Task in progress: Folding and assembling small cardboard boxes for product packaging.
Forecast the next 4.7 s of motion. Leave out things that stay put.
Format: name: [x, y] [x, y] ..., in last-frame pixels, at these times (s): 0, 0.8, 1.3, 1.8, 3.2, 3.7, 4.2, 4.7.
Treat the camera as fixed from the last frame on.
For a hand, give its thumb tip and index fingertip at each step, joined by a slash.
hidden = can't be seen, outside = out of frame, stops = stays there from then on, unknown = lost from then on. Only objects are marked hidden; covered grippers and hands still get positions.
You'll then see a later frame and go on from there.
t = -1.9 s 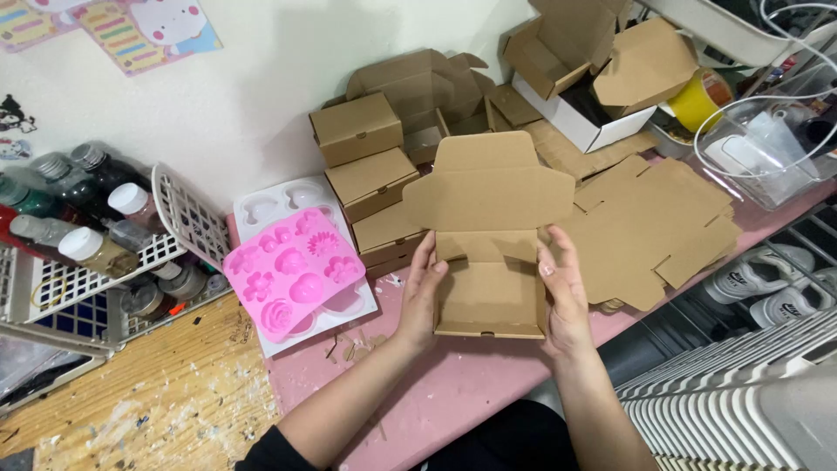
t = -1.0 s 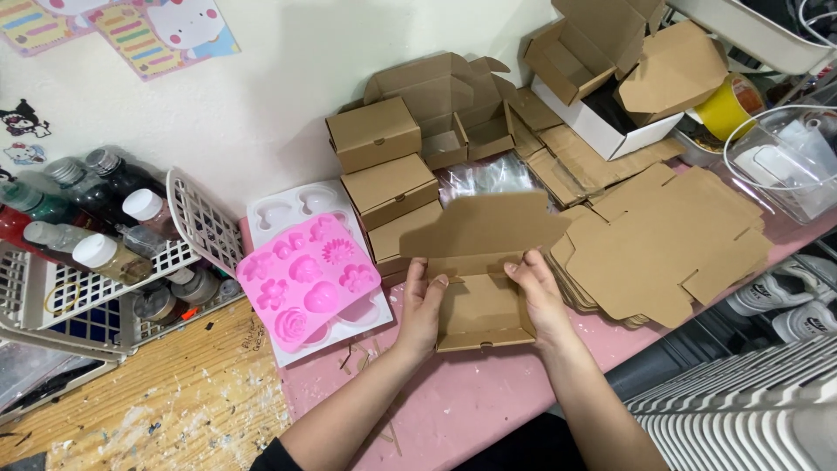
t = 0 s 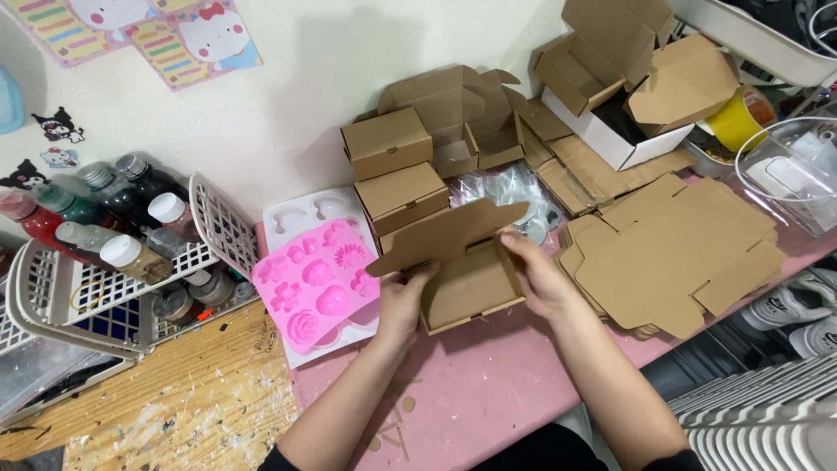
small brown cardboard box: [466, 272] [470, 257] [469, 247] [462, 242] [401, 212] [408, 213] [446, 236] [469, 251]
grey item in clear plastic bag: [523, 196] hidden hidden hidden [513, 207] [528, 196] [559, 223] [528, 250]
left hand: [432, 267]/[429, 256] [466, 305]/[421, 244] [453, 292]/[408, 232] [443, 294]/[404, 229] [399, 258]/[342, 226] [407, 263]/[349, 227] [448, 291]/[392, 239] [475, 312]/[423, 243]
right hand: [505, 237]/[487, 232] [513, 240]/[505, 229] [523, 246]/[515, 225] [545, 244]/[517, 222] [510, 215]/[533, 196] [543, 191]/[549, 177] [569, 243]/[572, 238] [549, 255]/[556, 246]

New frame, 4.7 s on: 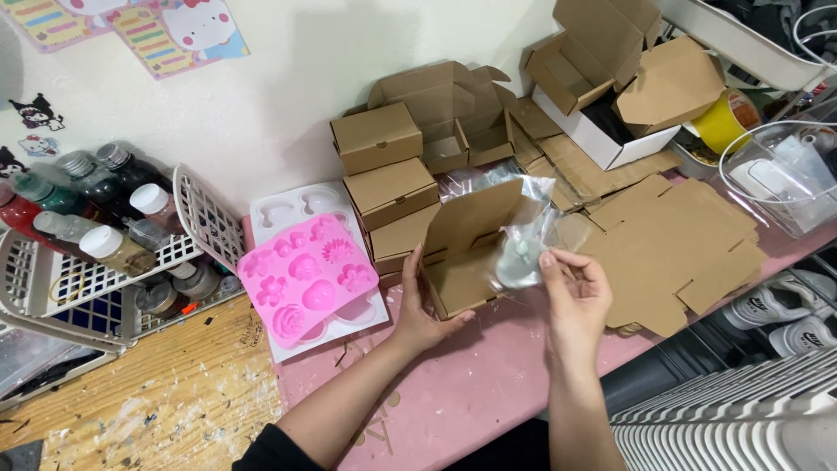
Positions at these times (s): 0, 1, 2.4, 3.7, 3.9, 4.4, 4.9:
small brown cardboard box: [466, 255] [470, 260] [489, 306] [494, 315] [493, 312] [489, 317] [482, 320]
grey item in clear plastic bag: [526, 255] [472, 276] [476, 312] hidden hidden hidden hidden
left hand: [471, 317]/[420, 246] [475, 322]/[422, 249] [476, 346]/[438, 279] [467, 353]/[470, 301] [470, 343]/[469, 297] [464, 327]/[472, 301] [476, 360]/[486, 297]
right hand: [548, 261]/[555, 252] [503, 270]/[503, 259] [541, 300]/[532, 290] [529, 351]/[527, 304] [528, 342]/[525, 303] [517, 346]/[502, 306] [511, 331]/[483, 320]

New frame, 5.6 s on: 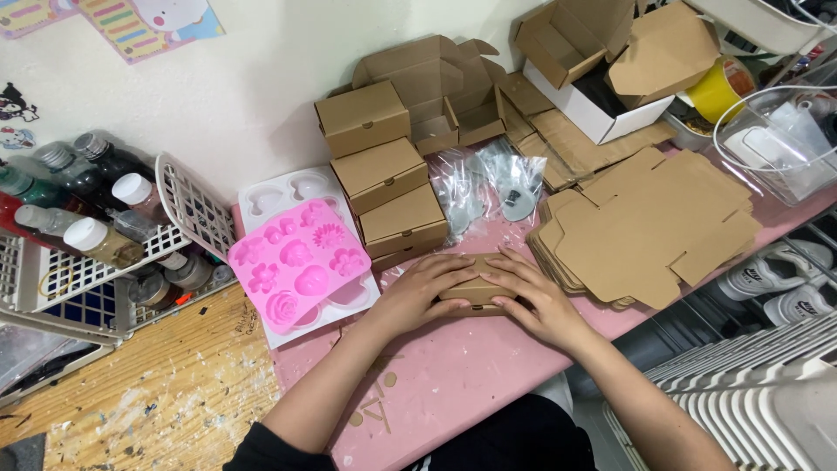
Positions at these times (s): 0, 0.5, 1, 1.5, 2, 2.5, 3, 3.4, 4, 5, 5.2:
small brown cardboard box: [475, 285] [482, 278] [483, 287] [403, 238] [403, 221] [438, 201] stops
flat die-cut cardboard box blank: [650, 226] [650, 226] [650, 226] [650, 226] [650, 226] [650, 226] [671, 215] [545, 242] [570, 217] [547, 278] [464, 261]
left hand: [468, 308]/[475, 272] [467, 319]/[479, 278] [470, 333]/[475, 277] [354, 196]/[346, 179] [349, 177]/[339, 158] [448, 261]/[440, 229] [512, 316]/[516, 294] [477, 280]/[499, 282] [451, 253]/[450, 242] [468, 338]/[490, 322] [427, 296]/[452, 270]
right hand: [496, 303]/[484, 276] [497, 316]/[483, 289] [502, 331]/[505, 272] [444, 262]/[438, 209] [414, 240]/[427, 180] [478, 203]/[492, 160] [601, 288]/[609, 253] [490, 332]/[490, 315] [644, 245]/[722, 215] [685, 303]/[705, 254] [584, 273]/[598, 239]

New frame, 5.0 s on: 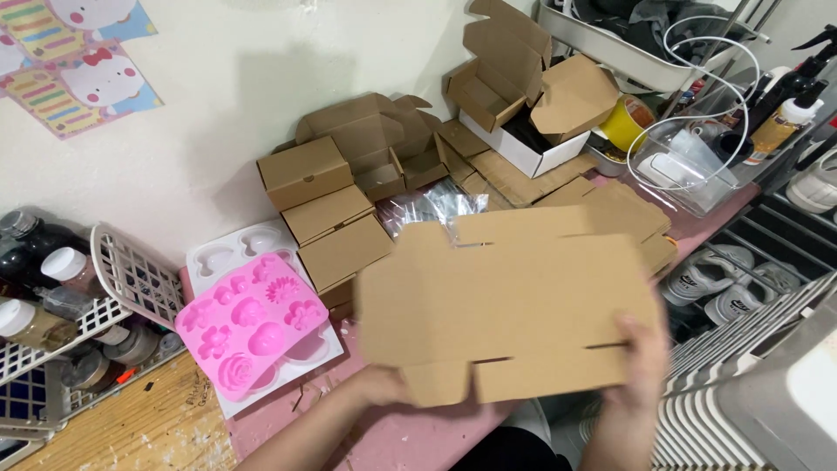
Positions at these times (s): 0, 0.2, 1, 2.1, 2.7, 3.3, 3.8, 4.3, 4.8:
flat die-cut cardboard box blank: [504, 307] [422, 300] [427, 268] [425, 234] [436, 257] [426, 282] [423, 285] [422, 293] [437, 290]
left hand: [433, 377]/[455, 358] [386, 340]/[410, 310] [351, 303]/[358, 283] [339, 278]/[353, 264] [352, 283]/[367, 270] [355, 289]/[366, 273] [351, 288]/[359, 269] [353, 293]/[370, 280] [346, 288]/[358, 274]
right hand: [623, 319]/[634, 271] [533, 300]/[543, 266] [522, 271]/[518, 264] [483, 367]/[499, 337] [523, 318]/[520, 285] [494, 339]/[490, 324] [510, 311]/[494, 291] [510, 324]/[495, 301] [565, 257]/[532, 238]

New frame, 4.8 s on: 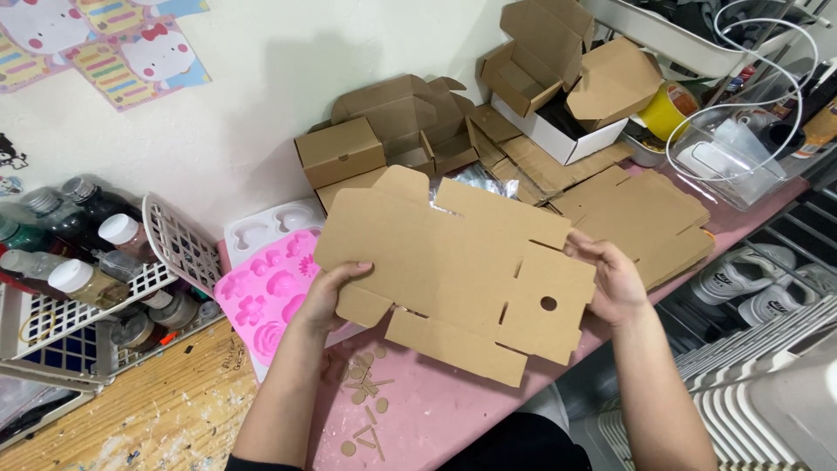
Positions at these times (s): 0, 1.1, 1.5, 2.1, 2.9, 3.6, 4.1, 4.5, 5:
flat die-cut cardboard box blank: [454, 275] [458, 242] [460, 239] [472, 262] [477, 241] [498, 282] [502, 294] [484, 275] [493, 305]
left hand: [365, 268]/[376, 256] [356, 257]/[367, 246] [390, 260]/[322, 213] [396, 266]/[351, 218] [398, 251]/[355, 215] [439, 297]/[428, 249] [455, 335]/[471, 279] [453, 308]/[449, 289] [442, 307]/[455, 270]
right hand: [585, 245]/[551, 226] [519, 316]/[520, 299] [527, 309]/[526, 301] [539, 293]/[546, 276] [463, 336]/[458, 324] [537, 330]/[538, 306] [517, 331]/[534, 296] [518, 332]/[527, 305] [517, 352]/[524, 314]

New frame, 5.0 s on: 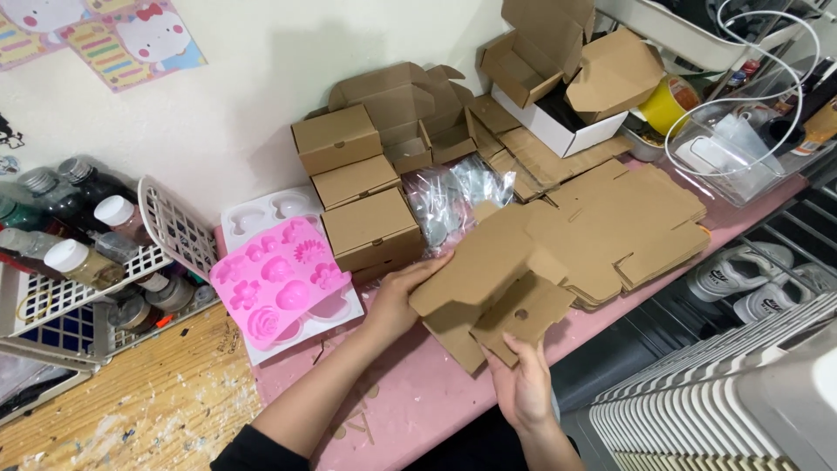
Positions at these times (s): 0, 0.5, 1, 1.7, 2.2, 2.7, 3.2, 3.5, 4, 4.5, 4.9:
flat die-cut cardboard box blank: [490, 288] [486, 295] [500, 295] [482, 274] [478, 273] [474, 263] [468, 268] [467, 267] [461, 254] [468, 267] [474, 283]
left hand: [439, 289]/[452, 251] [436, 291]/[451, 254] [448, 305]/[467, 275] [425, 261]/[430, 233] [431, 269]/[439, 239] [422, 258]/[426, 237] [423, 262]/[430, 250] [421, 259]/[420, 239] [412, 253]/[417, 246] [418, 262]/[425, 253] [424, 268]/[429, 253]
right hand: [512, 334]/[521, 297] [518, 330]/[510, 311] [526, 296]/[517, 279] [551, 315]/[515, 286] [495, 277]/[498, 260] [526, 275]/[500, 261] [500, 272]/[491, 261] [506, 280]/[493, 265] [555, 287]/[534, 260] [565, 319]/[548, 270] [547, 316]/[551, 274]

